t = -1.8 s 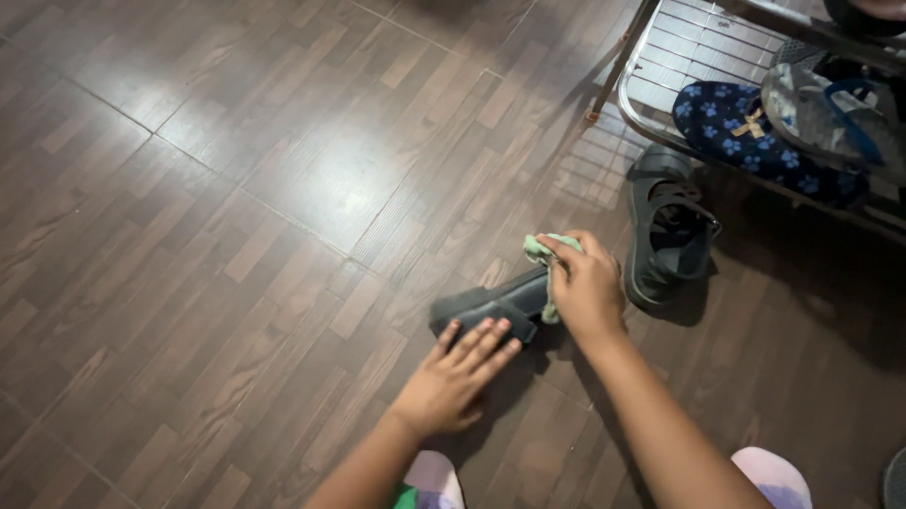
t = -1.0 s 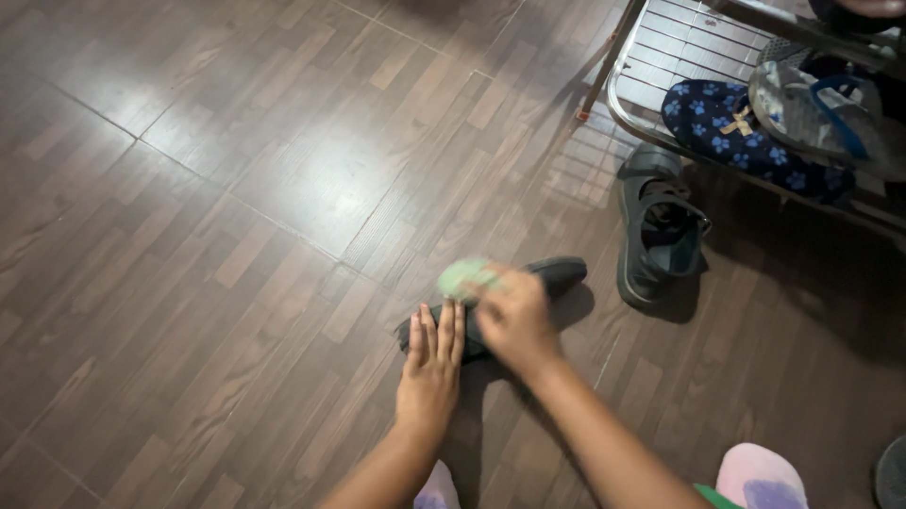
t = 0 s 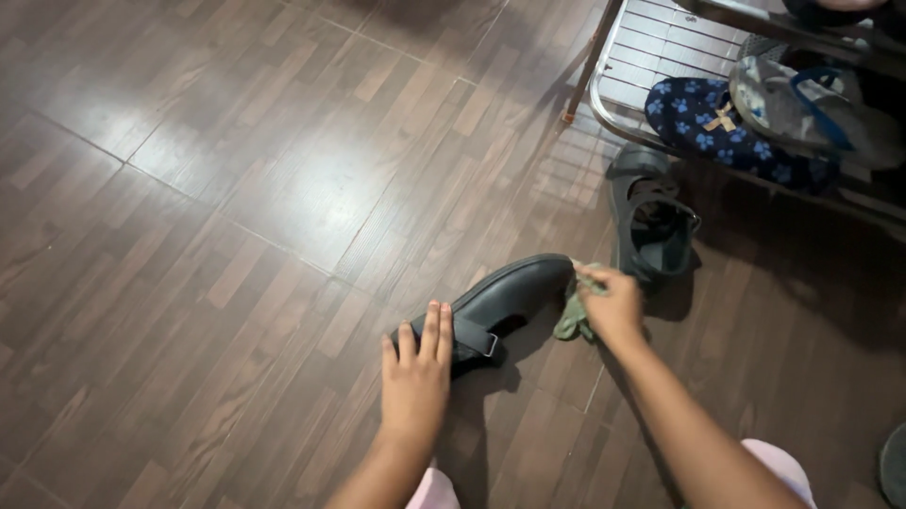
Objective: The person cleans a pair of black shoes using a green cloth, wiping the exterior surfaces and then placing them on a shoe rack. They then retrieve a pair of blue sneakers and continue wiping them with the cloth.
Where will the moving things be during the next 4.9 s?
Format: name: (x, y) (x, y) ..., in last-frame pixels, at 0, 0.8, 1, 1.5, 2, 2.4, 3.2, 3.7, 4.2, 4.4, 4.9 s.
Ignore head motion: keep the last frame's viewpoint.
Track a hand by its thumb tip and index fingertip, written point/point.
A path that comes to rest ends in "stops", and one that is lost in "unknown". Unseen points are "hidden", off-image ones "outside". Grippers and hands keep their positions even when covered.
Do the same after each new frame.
black strap shoe: (484, 311) (474, 301) (467, 306) (439, 287) (458, 341) (464, 366) (455, 312) (449, 309) (454, 330) (448, 326) (457, 338)
green cloth: (578, 311) (567, 274) (544, 314) (574, 282) (483, 315) (535, 303) (524, 276) (515, 295) (452, 356) (479, 308) (518, 265)
left hand: (440, 355)/(444, 300) (441, 325)/(473, 283) (422, 336)/(463, 287) (422, 329)/(433, 304) (444, 341)/(432, 296) (454, 415)/(495, 385) (454, 358)/(476, 315) (455, 358)/(429, 327) (411, 325)/(406, 332) (412, 328)/(408, 330) (434, 346)/(419, 330)
right hand: (589, 274)/(587, 253) (570, 288)/(566, 254) (548, 307)/(553, 291) (589, 280)/(587, 264) (488, 344)/(483, 325) (533, 310)/(523, 289) (521, 304)/(512, 280) (516, 303)/(514, 281) (464, 369)/(448, 343) (492, 313)/(481, 287) (519, 236)/(520, 222)

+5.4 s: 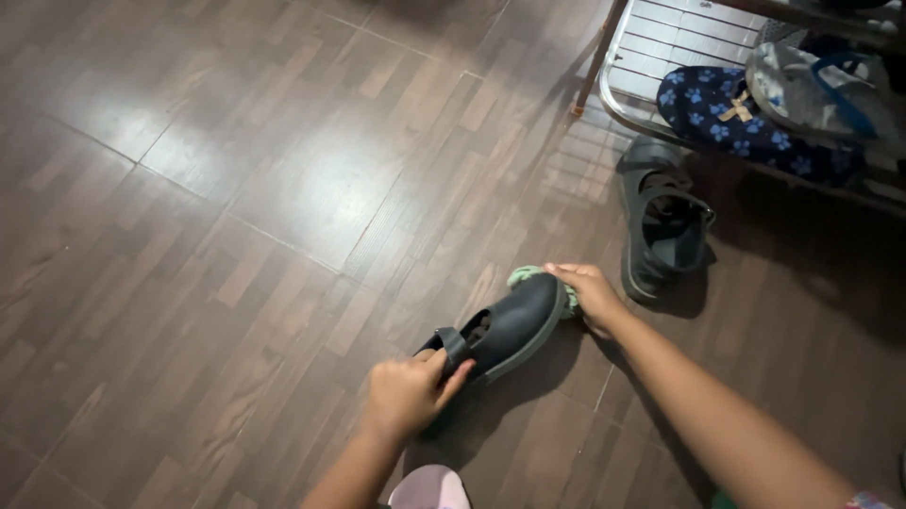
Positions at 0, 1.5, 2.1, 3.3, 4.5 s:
black strap shoe: (488, 342) (482, 369) (460, 369) (459, 359) (403, 308)
green cloth: (538, 280) (529, 302) (490, 292) (478, 255) (483, 339)
left hand: (470, 369)/(440, 372) (464, 309)/(469, 312) (450, 308)/(452, 304) (466, 289)/(445, 285) (464, 378)/(455, 350)
right hand: (552, 263)/(539, 271) (534, 300)/(526, 276) (495, 304)/(491, 288) (477, 244)/(478, 240) (484, 335)/(482, 318)

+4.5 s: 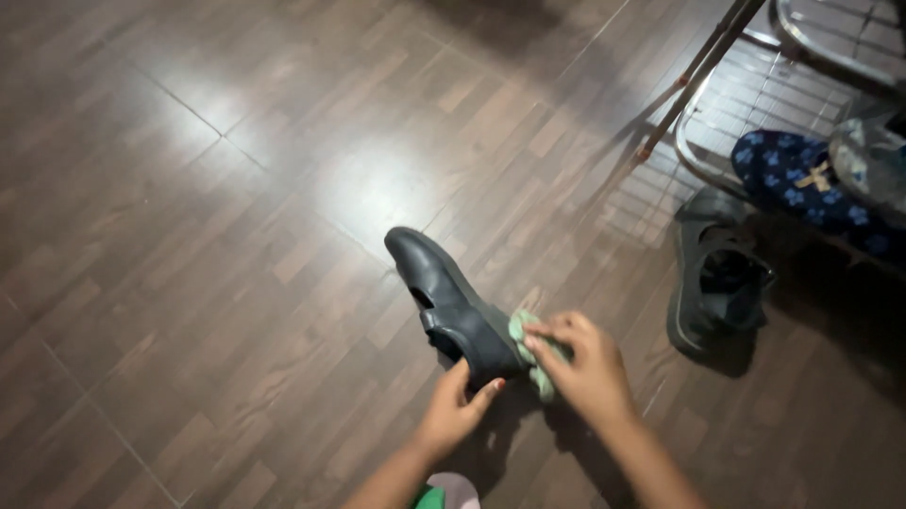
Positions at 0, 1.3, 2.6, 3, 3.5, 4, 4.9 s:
black strap shoe: (453, 304) (463, 295) (500, 333) (490, 327) (502, 329) (512, 327) (529, 352)
green cloth: (531, 348) (494, 334) (484, 364) (540, 284) (500, 412) (520, 361) (532, 270)
left hand: (503, 382)/(496, 353) (466, 326)/(473, 343) (469, 352)/(455, 331) (463, 348)/(450, 331) (474, 353)/(460, 338) (496, 380)/(483, 358) (545, 406)/(549, 383)
right hand: (533, 344)/(532, 327) (498, 347)/(489, 326) (493, 377)/(486, 354) (542, 300)/(533, 278) (501, 376)/(490, 360) (543, 372)/(531, 345) (540, 290)/(538, 280)

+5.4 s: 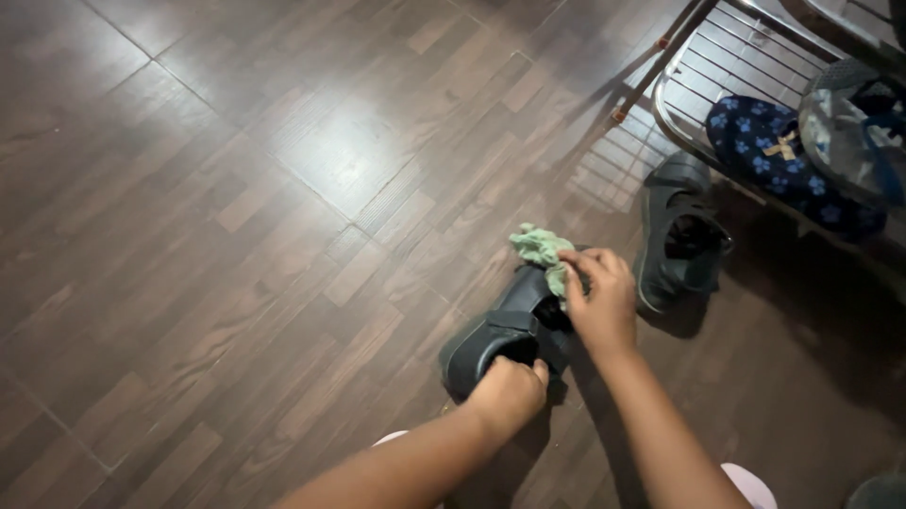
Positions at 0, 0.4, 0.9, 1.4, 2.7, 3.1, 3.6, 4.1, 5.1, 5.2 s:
black strap shoe: (512, 328) (519, 340) (520, 346) (535, 327) (499, 289) (499, 277) (483, 286) (496, 275) (480, 281) (482, 280)
green cloth: (545, 254) (526, 275) (601, 280) (609, 268) (570, 253) (528, 299) (506, 262) (580, 235) (503, 267) (504, 261)
left hand: (518, 382)/(534, 358) (525, 423)/(532, 387) (517, 405)/(525, 381) (510, 380)/(533, 364) (475, 289)/(467, 281) (460, 285)/(455, 277) (456, 284)/(448, 281) (457, 285)/(444, 264) (467, 360)/(437, 274) (464, 362)/(436, 278)
right hand: (563, 269)/(559, 251) (516, 305)/(501, 295) (616, 300)/(615, 263) (625, 314)/(608, 281) (579, 261)/(576, 219) (504, 331)/(475, 302) (514, 266)/(511, 237) (576, 202)/(571, 188) (524, 257)/(496, 235) (524, 256)/(504, 230)

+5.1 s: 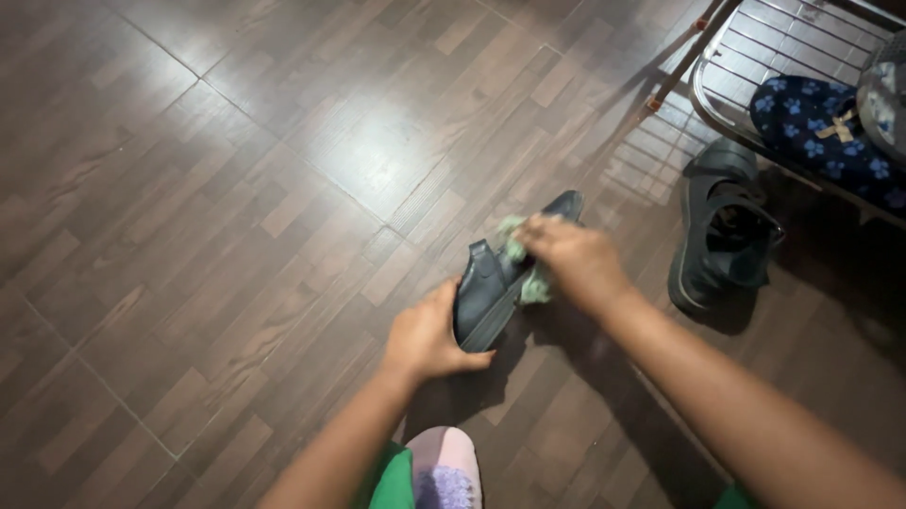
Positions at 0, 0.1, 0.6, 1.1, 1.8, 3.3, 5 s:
black strap shoe: (503, 279) (504, 278) (508, 266) (514, 259) (522, 299) (545, 328) outside
green cloth: (525, 264) (527, 258) (533, 290) (472, 291) (599, 256) (568, 250) hidden
left hand: (491, 358)/(460, 273) (489, 360)/(459, 277) (491, 361)/(456, 277) (496, 354)/(460, 279) (481, 350)/(493, 343) (542, 383)/(534, 376) outside
right hand: (547, 254)/(518, 232) (547, 252)/(526, 227) (553, 243)/(542, 216) (516, 321)/(485, 309) (624, 247)/(618, 238) (609, 279)/(570, 253) unknown

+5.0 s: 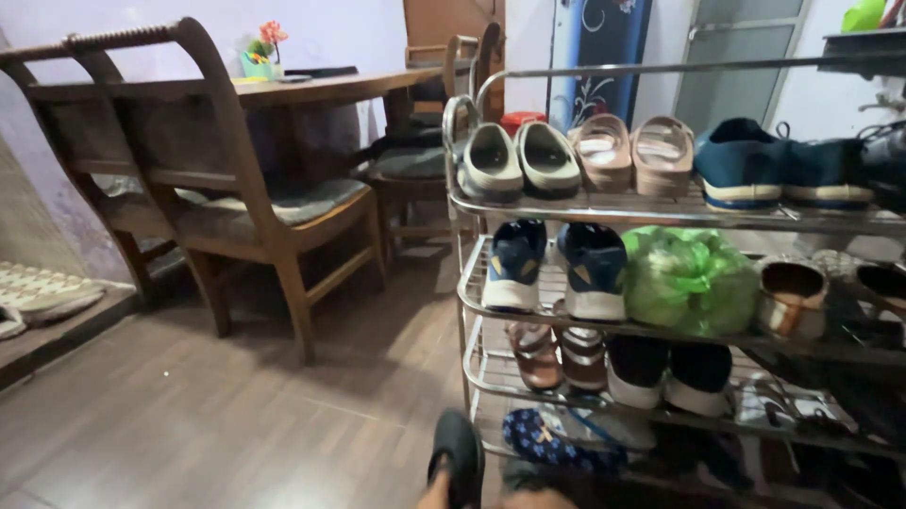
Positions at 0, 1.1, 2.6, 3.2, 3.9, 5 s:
black strap shoe: (456, 455) (508, 308) (554, 223) (523, 245) (599, 167) (599, 167)
pair of blue sneakers: (555, 269) (555, 269) (597, 311) (583, 409) (471, 385) hidden
green plastic bag: (687, 280) (687, 280) (687, 280) (687, 280) hidden (705, 260)
left hand: (469, 479)/(451, 446) (501, 353)/(501, 337) (526, 208)/(524, 213) (491, 264)/(487, 241) (471, 442)/(468, 380) (704, 237)/(637, 252)

